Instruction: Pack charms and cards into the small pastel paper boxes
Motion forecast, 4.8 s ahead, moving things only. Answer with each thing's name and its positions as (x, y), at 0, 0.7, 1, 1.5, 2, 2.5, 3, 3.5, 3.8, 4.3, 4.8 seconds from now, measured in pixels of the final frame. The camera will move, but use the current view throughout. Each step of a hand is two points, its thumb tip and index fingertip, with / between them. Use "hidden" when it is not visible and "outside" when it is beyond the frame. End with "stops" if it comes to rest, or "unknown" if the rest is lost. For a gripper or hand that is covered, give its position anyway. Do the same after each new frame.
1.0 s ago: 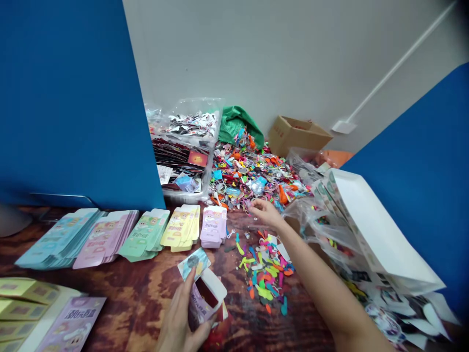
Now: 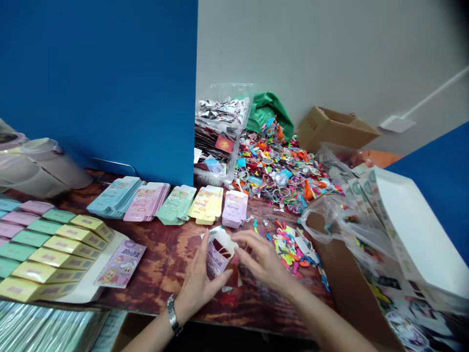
purple paper box: (220, 253) (217, 263) (216, 263) (211, 263) (207, 267) (141, 261) (133, 272) stops
purple paper box: (234, 207) (234, 207) (234, 207) (234, 207) (234, 207) (234, 207) (232, 209) (230, 232) (221, 245) (219, 249) (216, 253)
left hand: (225, 267)/(208, 233) (218, 270)/(212, 238) (215, 271)/(207, 239) (207, 280)/(199, 243) (203, 277)/(193, 244) (150, 265)/(133, 241) (211, 261)/(210, 238) (228, 255)/(216, 225) (230, 257)/(211, 225) (219, 261)/(211, 233) (213, 265)/(209, 244)
right hand: (238, 248)/(230, 239) (229, 260)/(220, 255) (230, 270)/(218, 254) (214, 271)/(210, 242) (212, 268)/(203, 244) (233, 214)/(234, 191) (231, 217)/(231, 191) (239, 217)/(235, 204) (224, 240)/(216, 226) (227, 262)/(220, 250) (224, 269)/(217, 265)

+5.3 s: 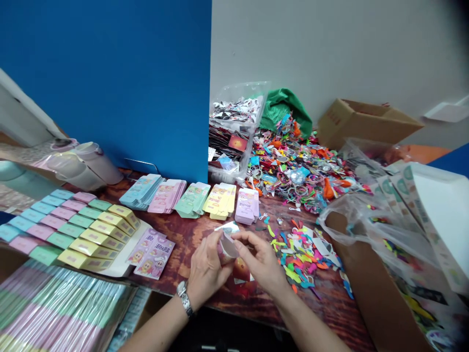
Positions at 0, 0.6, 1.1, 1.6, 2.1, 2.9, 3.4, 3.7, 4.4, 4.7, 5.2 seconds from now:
purple paper box: (227, 244) (227, 247) (213, 246) (219, 248) (214, 247) (240, 255) (241, 256) (243, 257) (246, 260) (247, 260) (249, 257)
red card: (241, 269) (241, 269) (241, 269) (242, 260) (245, 247) (252, 249) (254, 250) (256, 251) (259, 252) (259, 252) (255, 246)
small white card: hidden hidden hidden hidden hidden (321, 242) (322, 243) (305, 266) (303, 262) (299, 262) hidden
left hand: (227, 256)/(222, 231) (230, 262)/(217, 223) (228, 259)/(211, 225) (227, 262)/(213, 229) (222, 256)/(211, 233) (235, 266)/(226, 239) (236, 267)/(227, 240) (237, 269)/(229, 241) (238, 270)/(232, 243) (238, 269)/(234, 243) (240, 267)/(239, 240)
right hand: (235, 242)/(229, 239) (238, 249)/(236, 230) (237, 263)/(238, 234) (241, 275)/(243, 244) (258, 246)/(256, 239) (321, 252)/(317, 245) (325, 246)/(322, 244) (310, 266)/(309, 252) (307, 261)/(308, 265) (304, 261)/(304, 264) (253, 259)/(247, 256)

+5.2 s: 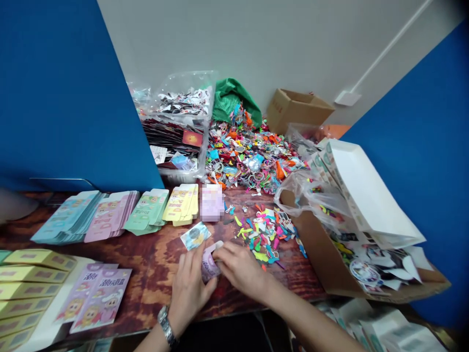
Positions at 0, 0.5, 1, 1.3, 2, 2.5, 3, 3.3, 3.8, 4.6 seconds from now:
purple paper box: (210, 262) (205, 259) (200, 259) (202, 258) (204, 260) (204, 259) (204, 260) (205, 256) (199, 251) (192, 254)
red card: (207, 258) (206, 255) (201, 256) (203, 254) (205, 257) (205, 257) (205, 256) (207, 252) (200, 248) (196, 251)
orange charm: hidden hidden (228, 179) (242, 184) (236, 174) (236, 172) (243, 170) (243, 173) (229, 186) (204, 244)
left hand: (210, 269)/(205, 242) (204, 267)/(195, 241) (200, 266)/(189, 242) (199, 265)/(191, 239) (202, 267)/(192, 242) (204, 268)/(192, 242) (202, 266)/(193, 242) (206, 266)/(196, 239) (201, 260)/(190, 238) (197, 265)/(184, 240)
right hand: (219, 259)/(214, 258) (229, 200)/(226, 197) (231, 182)/(229, 183) (246, 185)/(241, 184) (238, 176)/(242, 172) (236, 174)/(237, 167) (244, 173)/(242, 171) (244, 175)/(241, 177) (231, 189)/(228, 190) (211, 246)/(205, 250)

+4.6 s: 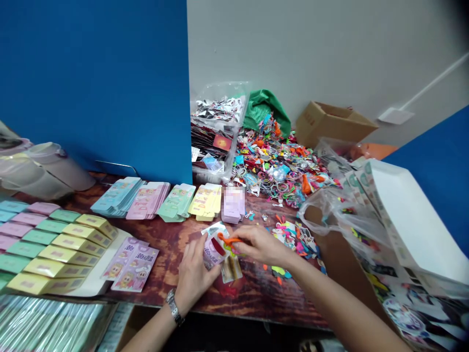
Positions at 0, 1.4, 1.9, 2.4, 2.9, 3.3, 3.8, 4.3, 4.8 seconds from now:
purple paper box: (214, 248) (216, 260) (214, 261) (216, 260) (216, 261) (207, 260) (208, 263) (165, 266) (151, 268)
left hand: (217, 260)/(208, 234) (218, 269)/(213, 241) (218, 265)/(206, 233) (218, 268)/(206, 237) (217, 270)/(206, 236) (208, 272)/(198, 240) (208, 271)/(200, 242) (173, 270)/(163, 245) (172, 264)/(157, 240)
right hand: (236, 243)/(229, 246) (228, 256)/(220, 242) (223, 254)/(217, 252) (226, 258)/(219, 254) (227, 261)/(223, 244) (216, 261)/(211, 243) (216, 266)/(209, 247) (229, 207)/(228, 189) (232, 205)/(231, 188)

